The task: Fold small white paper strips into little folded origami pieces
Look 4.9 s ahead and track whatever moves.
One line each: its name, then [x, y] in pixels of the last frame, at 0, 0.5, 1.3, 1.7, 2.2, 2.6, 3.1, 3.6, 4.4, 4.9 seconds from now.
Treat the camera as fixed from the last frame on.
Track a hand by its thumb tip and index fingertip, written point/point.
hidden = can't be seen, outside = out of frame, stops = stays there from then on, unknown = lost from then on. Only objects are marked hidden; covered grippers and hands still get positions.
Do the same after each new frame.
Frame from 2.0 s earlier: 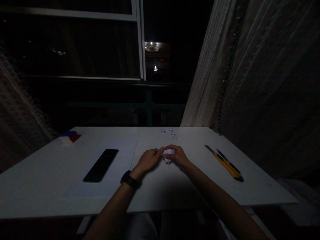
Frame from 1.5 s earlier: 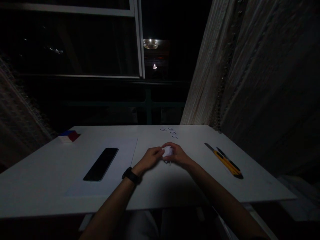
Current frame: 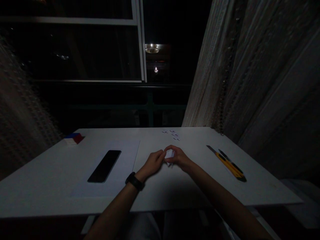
small folded white paper: [170, 155] [170, 155] [170, 158] [167, 158] [165, 158] [164, 158] [165, 159] [165, 160] [163, 164] [164, 163]
left hand: [166, 154]/[164, 161] [167, 155]/[167, 162] [167, 158]/[168, 163] [164, 152]/[164, 158] [163, 152]/[164, 155] [162, 152]/[164, 151] [163, 151]/[165, 153] [163, 152]/[160, 159] [166, 155]/[163, 163] [166, 156]/[167, 160]
right hand: [166, 162]/[166, 152] [168, 162]/[165, 150] [167, 165]/[164, 151] [168, 153]/[168, 149] [166, 154]/[166, 149] [165, 154]/[166, 151] [165, 154]/[166, 153] [164, 155]/[165, 154] [164, 164]/[161, 152] [161, 167]/[161, 153]

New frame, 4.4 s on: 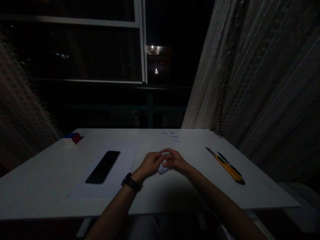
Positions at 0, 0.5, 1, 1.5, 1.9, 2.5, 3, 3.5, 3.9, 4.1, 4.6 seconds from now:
small folded white paper: [163, 165] [164, 165] [165, 168] [164, 162] [166, 166] [165, 167] [165, 168] [167, 171] [167, 169] [166, 166] [164, 156]
left hand: [165, 157]/[162, 164] [165, 158]/[166, 162] [166, 157]/[168, 161] [163, 153]/[165, 156] [166, 158]/[164, 164] [167, 158]/[165, 166] [168, 159]/[169, 163] [169, 160]/[169, 167] [168, 159]/[167, 166] [167, 157]/[166, 163] [160, 149]/[161, 156]

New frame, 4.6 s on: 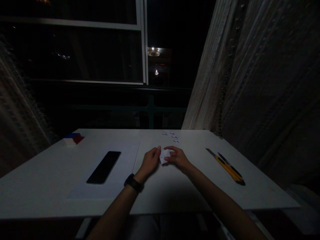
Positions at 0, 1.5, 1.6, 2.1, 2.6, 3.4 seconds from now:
small folded white paper: [165, 157] [161, 152] [161, 151] [161, 150] [160, 156] [161, 158]
left hand: [161, 150]/[162, 157] [161, 151]/[160, 149] [162, 152]/[159, 150] [161, 151]/[159, 149] [162, 151]/[161, 153] [164, 154]/[162, 150]

